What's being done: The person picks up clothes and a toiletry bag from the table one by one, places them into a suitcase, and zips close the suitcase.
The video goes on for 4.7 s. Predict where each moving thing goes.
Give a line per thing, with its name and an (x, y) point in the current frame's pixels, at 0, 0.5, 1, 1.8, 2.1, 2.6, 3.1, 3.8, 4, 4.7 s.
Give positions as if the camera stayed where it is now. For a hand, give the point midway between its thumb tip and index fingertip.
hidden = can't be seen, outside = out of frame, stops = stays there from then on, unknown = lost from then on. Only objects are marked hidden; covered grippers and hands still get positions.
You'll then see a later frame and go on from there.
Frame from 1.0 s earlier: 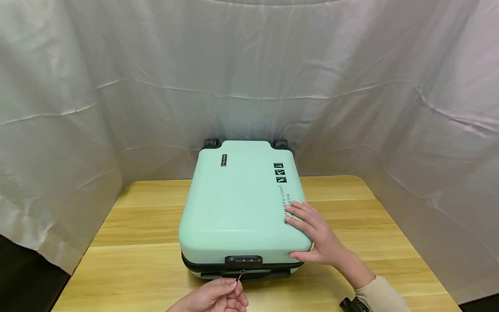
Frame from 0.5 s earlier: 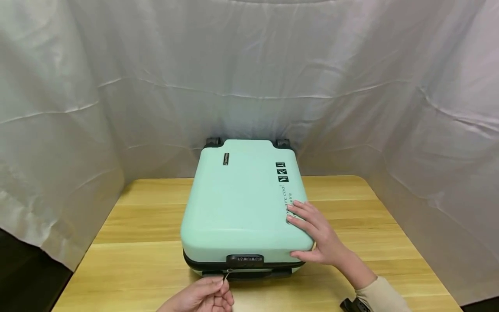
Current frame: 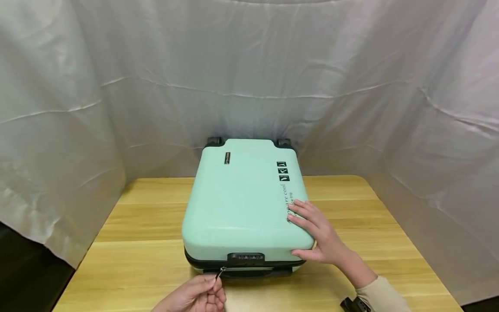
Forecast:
metal zipper pull: (220, 273) (207, 273) (196, 272) (201, 268) (200, 269) (200, 270) (192, 270) (186, 264) (185, 264) (180, 252)
left hand: (218, 285) (207, 284) (195, 285) (202, 278) (198, 281) (195, 282) (192, 279) (182, 272) (181, 272) (176, 257)
right hand: (291, 235) (291, 235) (291, 235) (278, 243) (264, 246) (254, 250) (259, 247) stops

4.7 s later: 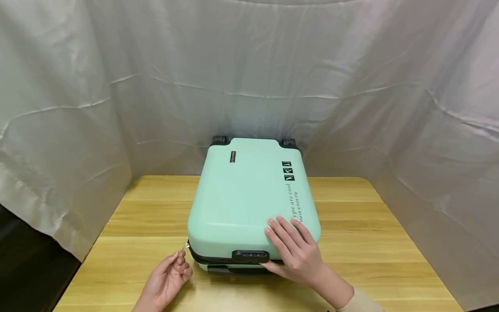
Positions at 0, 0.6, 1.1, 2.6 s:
left hand: (180, 254) (182, 250) (182, 231) (202, 155)
right hand: (265, 245) (264, 245) (276, 252) (281, 253)

